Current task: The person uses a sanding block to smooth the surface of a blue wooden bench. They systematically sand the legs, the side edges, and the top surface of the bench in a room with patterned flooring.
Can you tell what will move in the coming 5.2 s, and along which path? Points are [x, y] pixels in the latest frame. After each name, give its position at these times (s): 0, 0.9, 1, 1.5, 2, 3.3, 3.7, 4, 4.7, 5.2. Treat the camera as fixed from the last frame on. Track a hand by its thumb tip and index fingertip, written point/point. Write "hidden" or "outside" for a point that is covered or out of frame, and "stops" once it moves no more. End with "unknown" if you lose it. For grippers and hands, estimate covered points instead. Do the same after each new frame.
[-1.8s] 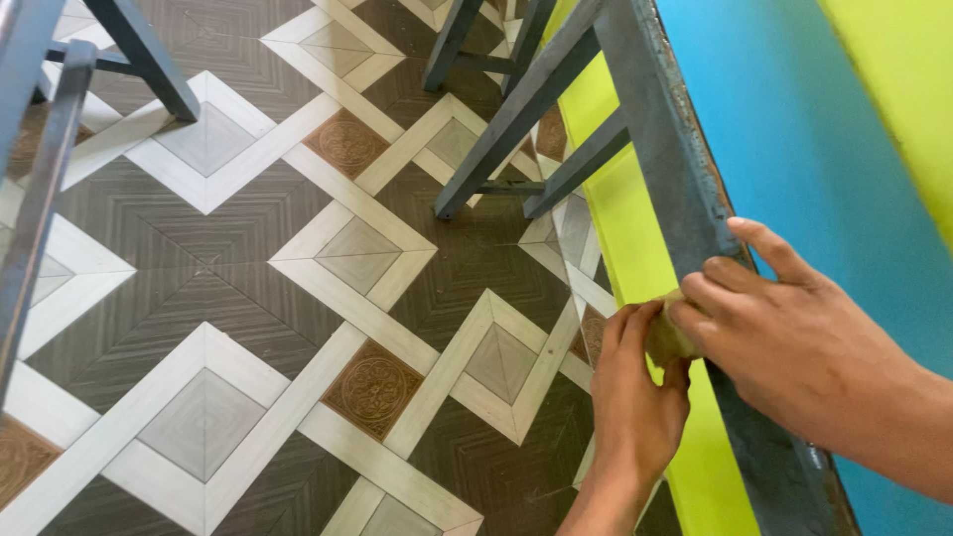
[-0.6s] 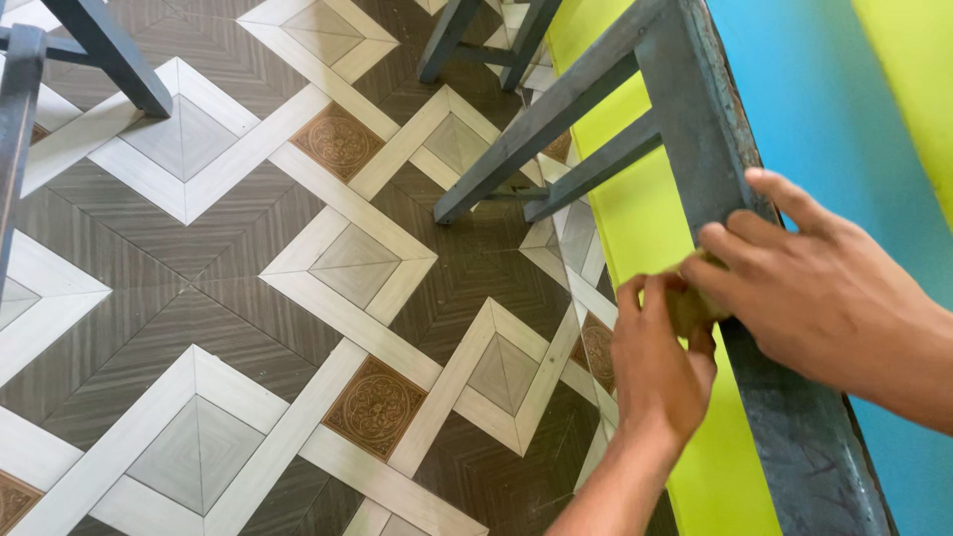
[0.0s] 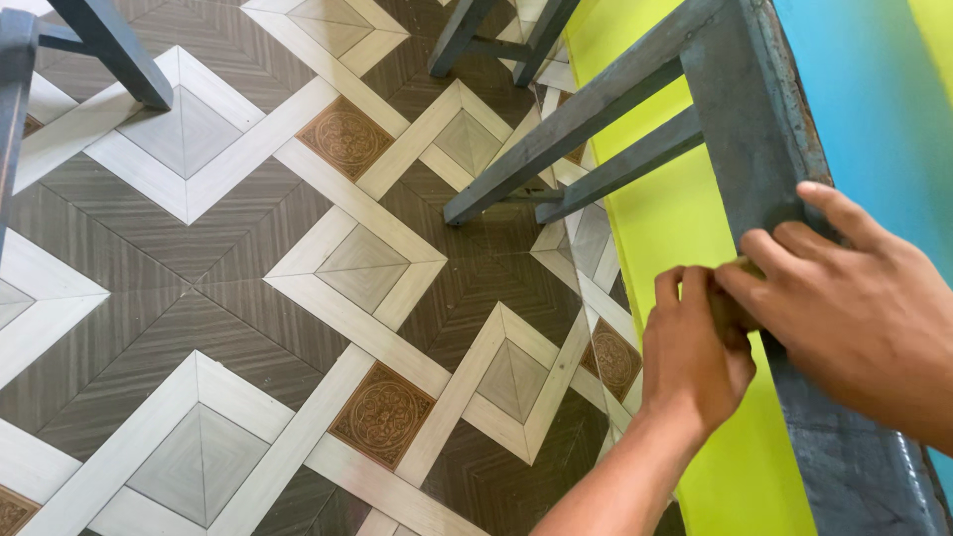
yellow sanding sponge: [730, 305] [734, 268] [730, 259] [669, 191] [627, 152] [853, 90] [837, 69] [769, 81] [765, 63] [753, 101]
left hand: [731, 332]/[715, 282] [734, 299]/[720, 245] [727, 292]/[713, 240] [682, 198]/[662, 168] [646, 161]/[643, 125] [779, 129]/[812, 59] [770, 115]/[788, 47] [716, 111]/[759, 60] [713, 64]/[767, 31] [699, 103]/[748, 74]
right hand: [793, 314]/[739, 272] [800, 276]/[746, 243] [783, 261]/[745, 230] [695, 167]/[671, 141] [688, 157]/[663, 136] [878, 143]/[865, 90] [847, 119]/[829, 80] [768, 120]/[761, 87] [741, 110]/[741, 84] [731, 151]/[734, 130]

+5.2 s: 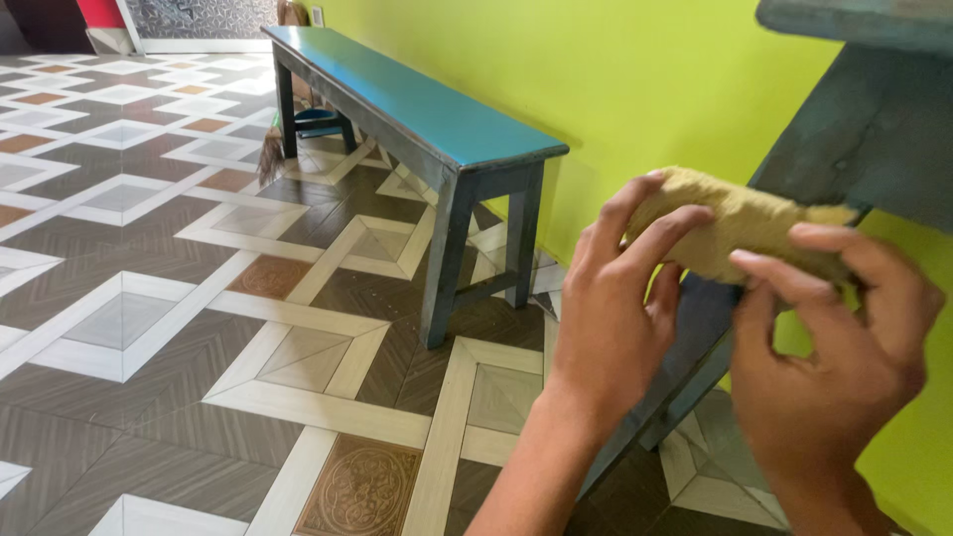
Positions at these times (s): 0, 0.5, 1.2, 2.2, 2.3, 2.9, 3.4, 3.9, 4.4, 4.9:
yellow sanding sponge: [737, 228] [746, 290] [761, 264] [796, 267] [767, 277] [768, 310] [757, 318] [809, 287] [766, 342] [813, 310]
left hand: [667, 272]/[700, 209] [683, 315]/[725, 257] [704, 293]/[718, 238] [723, 303]/[732, 250] [705, 299]/[716, 249] [727, 324]/[715, 247] [711, 341]/[718, 270] [757, 306]/[738, 235] [745, 363]/[755, 312] [743, 305]/[755, 266]
right hand: [767, 293]/[749, 273] [767, 347]/[761, 327] [775, 324]/[782, 297] [827, 348]/[841, 309] [803, 365]/[810, 327] [828, 383]/[831, 342] [803, 385]/[820, 339] [865, 345]/[914, 296] [788, 382]/[841, 342] [852, 355]/[914, 322]

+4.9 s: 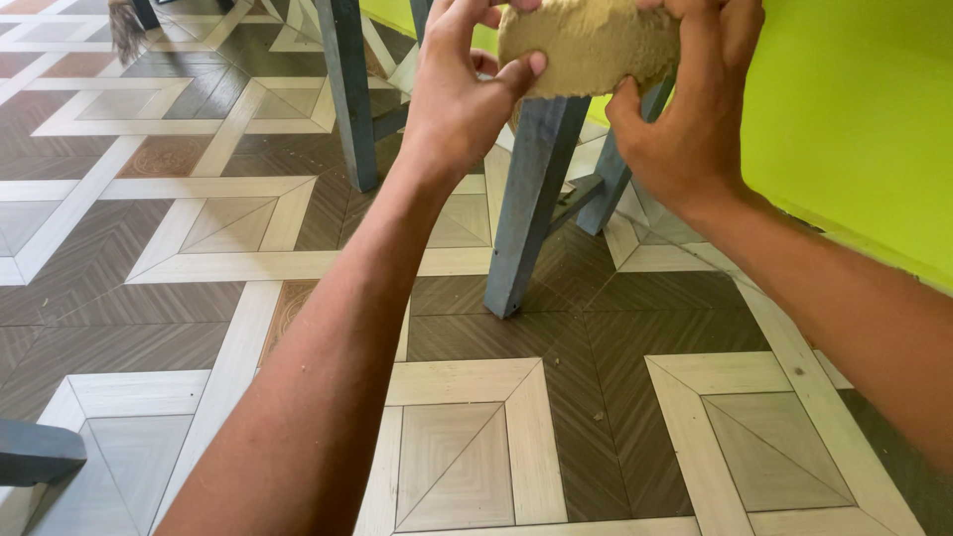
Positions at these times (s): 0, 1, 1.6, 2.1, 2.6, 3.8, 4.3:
yellow sanding sponge: [587, 46] [574, 99] [528, 221] [556, 151] [538, 229] [530, 315] [534, 292]
left hand: [538, 60]/[528, 6] [544, 115]/[545, 68] [501, 233]/[505, 197] [529, 171]/[529, 129] [523, 248]/[525, 215] [512, 331]/[523, 306] [513, 312]/[511, 286]
right hand: [633, 92]/[651, 30] [610, 134]/[635, 89] [558, 253]/[563, 207] [590, 173]/[607, 135] [565, 252]/[576, 211] [545, 335]/[559, 301] [563, 307]/[573, 270]

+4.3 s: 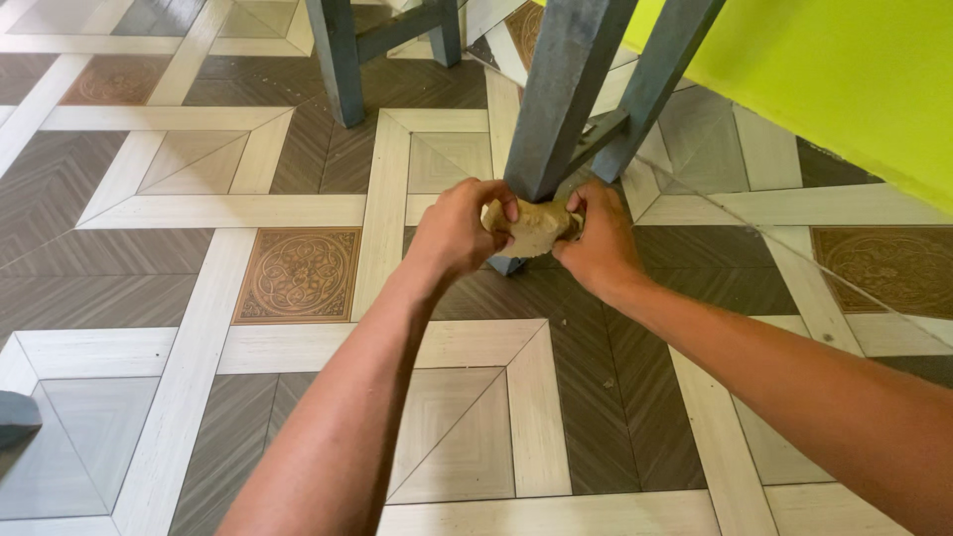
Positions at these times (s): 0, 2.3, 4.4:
yellow sanding sponge: [532, 226] outside outside
left hand: [508, 246]/[507, 218] outside outside
right hand: [560, 245]/[574, 205] outside outside

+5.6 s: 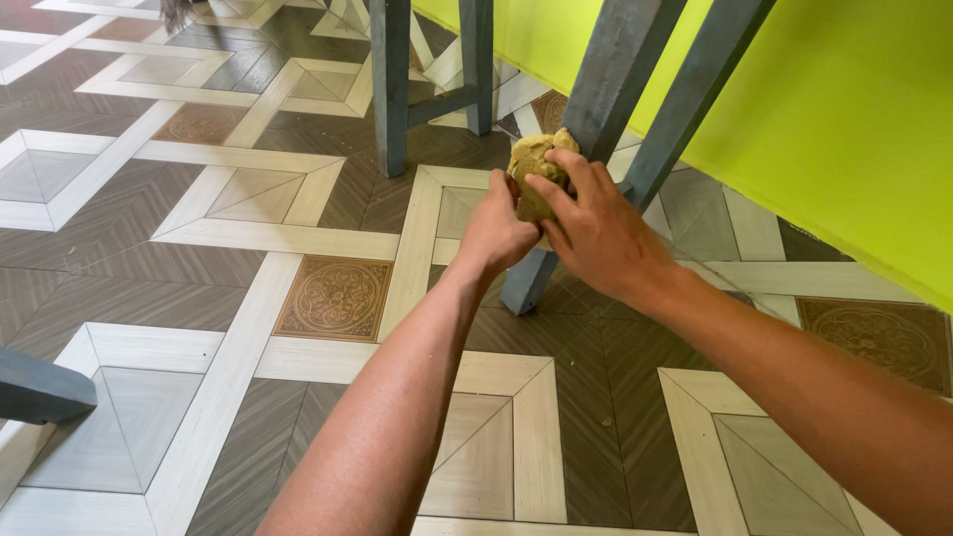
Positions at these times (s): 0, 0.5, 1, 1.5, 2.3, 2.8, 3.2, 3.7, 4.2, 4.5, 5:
yellow sanding sponge: [542, 173] [528, 247] [519, 300] [519, 304] [580, 169] [692, 23] [699, 102] [606, 219] [581, 269] [591, 245] [600, 239]
left hand: [531, 227]/[512, 190] [529, 297]/[499, 260] [522, 338]/[487, 302] [519, 306]/[484, 295] [570, 197]/[548, 173] [649, 70]/[630, 39] [648, 141]/[670, 108] [579, 265]/[587, 237] [575, 306]/[567, 290] [584, 289]/[576, 265] [596, 281]/[589, 246]
right hand: [545, 223]/[530, 174] [537, 305]/[521, 261] [545, 358]/[519, 318] [549, 349]/[516, 305] [604, 218]/[590, 163] [676, 93]/[740, 6] [668, 132]/[735, 68] [583, 247]/[626, 191] [568, 298]/[592, 231] [582, 275]/[596, 212] [590, 260]/[601, 201]

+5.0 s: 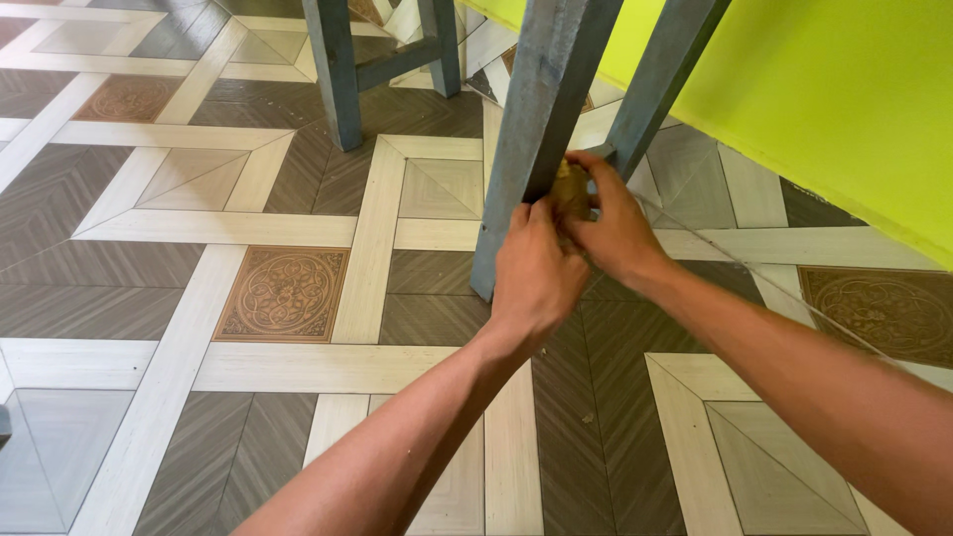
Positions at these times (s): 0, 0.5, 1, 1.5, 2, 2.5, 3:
yellow sanding sponge: [567, 194] [548, 209] [572, 162] [573, 165] [549, 203] [594, 165] [576, 185]
left hand: [561, 237]/[555, 201] [556, 248]/[538, 197] [558, 248]/[534, 196] [553, 245]/[531, 194] [558, 242]/[549, 210] [550, 255]/[534, 201] [554, 248]/[549, 211]
right hand: [559, 217]/[569, 153] [542, 229]/[533, 183] [583, 189]/[574, 140] [579, 195]/[581, 140] [551, 232]/[539, 176] [582, 183]/[619, 127] [562, 201]/[589, 171]

